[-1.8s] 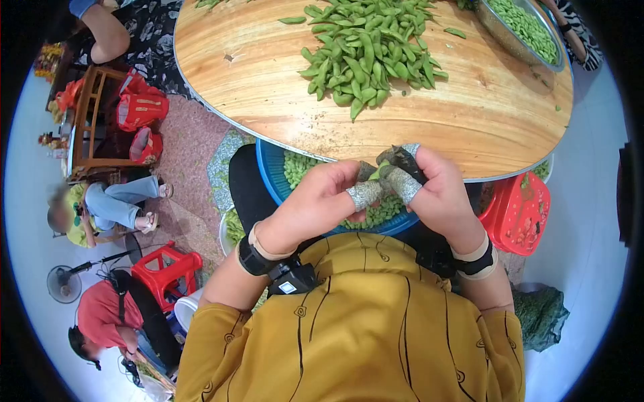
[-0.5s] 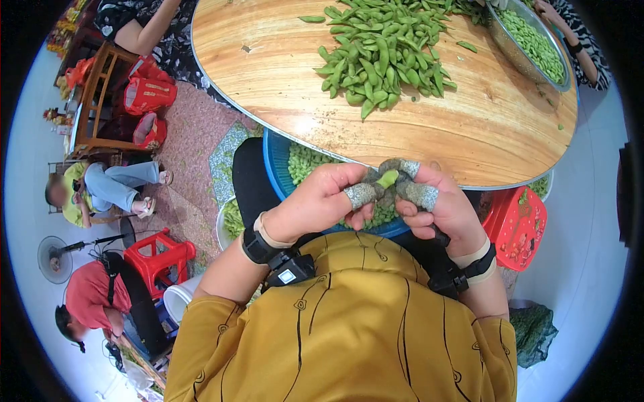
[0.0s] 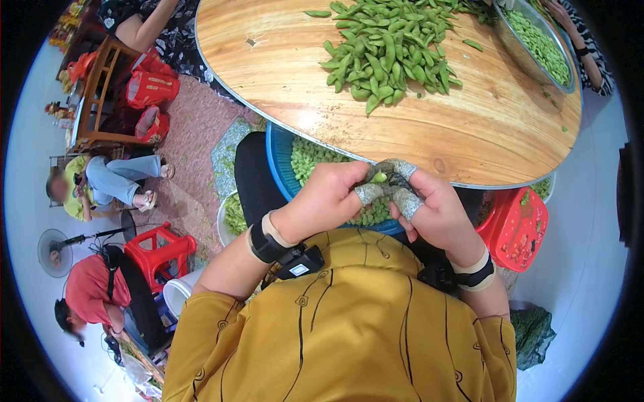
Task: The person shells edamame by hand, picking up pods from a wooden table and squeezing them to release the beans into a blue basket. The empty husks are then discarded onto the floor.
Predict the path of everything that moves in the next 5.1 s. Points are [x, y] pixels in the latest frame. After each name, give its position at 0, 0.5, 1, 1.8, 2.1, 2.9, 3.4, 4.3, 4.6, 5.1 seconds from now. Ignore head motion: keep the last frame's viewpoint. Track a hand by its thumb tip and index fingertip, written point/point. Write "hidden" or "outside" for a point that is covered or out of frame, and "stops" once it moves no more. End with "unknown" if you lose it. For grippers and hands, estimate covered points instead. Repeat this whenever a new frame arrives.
green edamame pod: [378, 178] [372, 189] [370, 193] [312, 167] hidden hidden hidden hidden hidden hidden
green edamame pod: hidden hidden hidden [374, 89] [385, 110] [379, 151] [387, 177] [377, 186] [371, 202] [358, 197]
left hand: [377, 196]/[379, 189] [357, 200]/[366, 205] [352, 199]/[362, 196] [307, 176]/[314, 165] [210, 192]/[209, 166] [356, 176]/[376, 172] [371, 190]/[373, 196] [362, 200]/[372, 208] [352, 211]/[370, 215] [337, 200]/[343, 207]
right hand: [403, 206]/[380, 178] [392, 214]/[379, 198] [382, 210]/[391, 199] [385, 102]/[390, 86] [395, 124]/[405, 108] [397, 190]/[385, 154] [400, 189]/[377, 170] [396, 198]/[395, 177] [385, 212]/[394, 196] [392, 212]/[393, 196]

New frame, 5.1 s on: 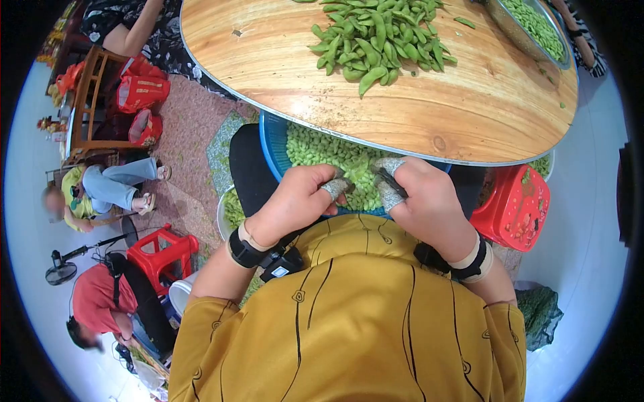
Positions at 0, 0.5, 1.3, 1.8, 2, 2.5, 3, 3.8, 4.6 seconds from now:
green edamame pod: [357, 181] [372, 201] hidden hidden hidden hidden hidden hidden hidden
green edamame pod: [371, 79] [371, 79] [369, 72] [384, 99] [384, 94] [391, 134] [393, 134] [407, 147] [382, 149]
left hand: [336, 185]/[343, 192] [360, 214]/[360, 222] [355, 98]/[369, 74] [361, 114]/[377, 94] [363, 113]/[376, 91] [370, 153]/[385, 144] [365, 153]/[371, 144] [378, 167]/[380, 156] [366, 170]/[373, 160]
right hand: [394, 194]/[394, 177] [386, 209]/[383, 195] [402, 197]/[403, 186] [403, 193]/[408, 179] [406, 190]/[402, 172] [411, 165]/[395, 130] [401, 162]/[389, 133] [411, 159]/[399, 144] [407, 182]/[385, 158]

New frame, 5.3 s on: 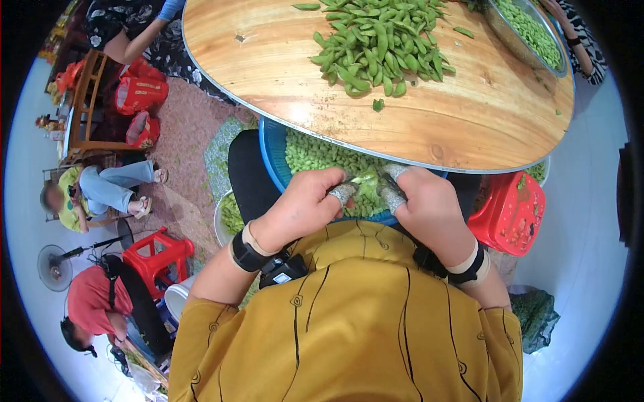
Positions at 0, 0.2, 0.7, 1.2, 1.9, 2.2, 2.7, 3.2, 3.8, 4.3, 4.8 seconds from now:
green edamame pod: [364, 182] [370, 192] [349, 192] hidden hidden hidden hidden hidden hidden hidden hidden
green edamame pod: hidden hidden hidden hidden [417, 142] [398, 170] [397, 153] [396, 167] [378, 174] [381, 181] [371, 187]
left hand: [341, 197]/[347, 198] [359, 201]/[359, 195] [330, 195]/[330, 197] [318, 93]/[332, 77] [395, 155]/[403, 152] [382, 155]/[392, 173] [381, 171]/[392, 165] [378, 176]/[385, 175] [353, 190]/[355, 176] [372, 193]/[384, 198] [348, 198]/[373, 177]
right hand: [398, 201]/[401, 187] [387, 198]/[392, 184] [379, 195]/[383, 181] [396, 133]/[395, 117] [452, 172]/[457, 153] [421, 160]/[413, 149] [415, 184]/[403, 148] [410, 183]/[390, 161] [401, 200]/[382, 186] [403, 194]/[391, 185] [390, 196]/[399, 180]

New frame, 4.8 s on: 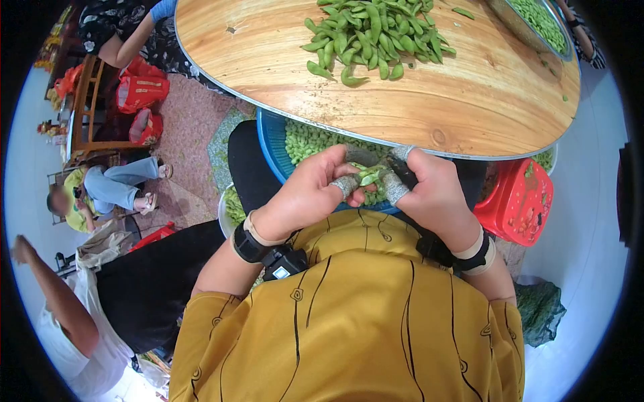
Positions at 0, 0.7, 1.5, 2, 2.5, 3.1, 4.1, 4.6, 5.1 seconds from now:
green edamame pod: [369, 175] [361, 192] [275, 157] hidden hidden hidden hidden hidden hidden
curved green edamame pod: [352, 79] [352, 79] [345, 92] [367, 127] [376, 151] [370, 166] [374, 165] [363, 162] [363, 175]
left hand: [346, 188]/[371, 165] [329, 201]/[349, 167] [275, 165]/[277, 148] [356, 143]/[355, 132] [361, 139]/[375, 109] [362, 178]/[368, 179] [362, 173]/[369, 178] [344, 178]/[344, 167] [346, 184]/[362, 184]
right hand: [389, 184]/[399, 168] [368, 200]/[366, 184] [351, 109]/[353, 93] [370, 171]/[379, 152] [392, 150]/[384, 139] [396, 177]/[391, 165] [395, 179]/[375, 167] [386, 185]/[367, 175] [392, 183]/[371, 172]

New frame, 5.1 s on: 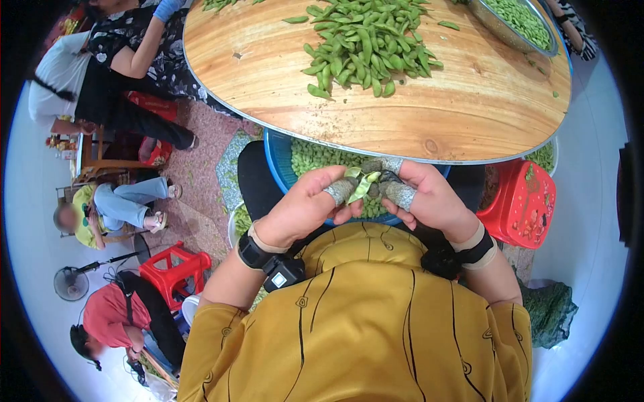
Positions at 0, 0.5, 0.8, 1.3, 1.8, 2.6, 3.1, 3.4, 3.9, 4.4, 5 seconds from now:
curved green edamame pod: [362, 186] [356, 184] [354, 188] [319, 195] hidden hidden hidden hidden hidden hidden hidden
green edamame pod: [318, 91] [318, 91] [318, 91] [318, 91] [318, 91] [348, 160] [363, 152] [368, 161] [369, 172] [369, 177] [359, 175]
left hand: [346, 193]/[361, 193] [343, 203]/[357, 198] [347, 206]/[353, 176] [314, 206]/[322, 186] [311, 119]/[304, 97] [348, 164]/[349, 137] [357, 170]/[366, 160] [350, 172]/[361, 159] [352, 169]/[371, 171] [365, 189]/[360, 191] [343, 172]/[350, 188]
right hand: [389, 191]/[369, 182] [387, 199]/[390, 182] [381, 205]/[382, 192] [370, 218]/[371, 203] [376, 205]/[381, 196] [383, 164]/[382, 157] [384, 183]/[377, 158] [391, 182]/[375, 157] [382, 185]/[365, 172] [384, 182]/[373, 183] [379, 193]/[363, 175]

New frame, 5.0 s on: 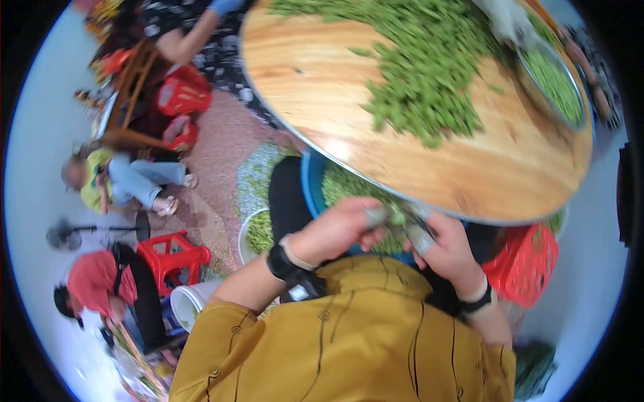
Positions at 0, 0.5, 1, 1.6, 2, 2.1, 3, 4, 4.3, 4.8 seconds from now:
green edamame pod: [396, 215] [408, 256] [301, 235] hidden hidden hidden hidden hidden hidden hidden
short green edamame pod: hidden hidden hidden [439, 133] [449, 178] [449, 173] [432, 206] hidden hidden hidden
green edamame pod: [381, 119] [381, 119] [381, 119] [381, 119] [381, 119] [381, 119] [381, 119] [381, 119] [381, 119] [399, 152]
left hand: [386, 211]/[387, 225] [395, 261]/[401, 271] [294, 238]/[296, 235] [426, 153]/[439, 139] [425, 191]/[448, 175] [421, 189]/[445, 173] [415, 212]/[423, 205] [284, 233]/[275, 227] [357, 155]/[354, 141] [386, 167]/[387, 151]
right hand: [412, 235]/[401, 216] [410, 256]/[415, 249] [403, 252]/[409, 244] [427, 249]/[434, 239] [445, 225]/[443, 208] [452, 223]/[449, 201] [443, 225]/[432, 204] [410, 227]/[415, 211] [413, 227]/[415, 210] [421, 211]/[419, 197]

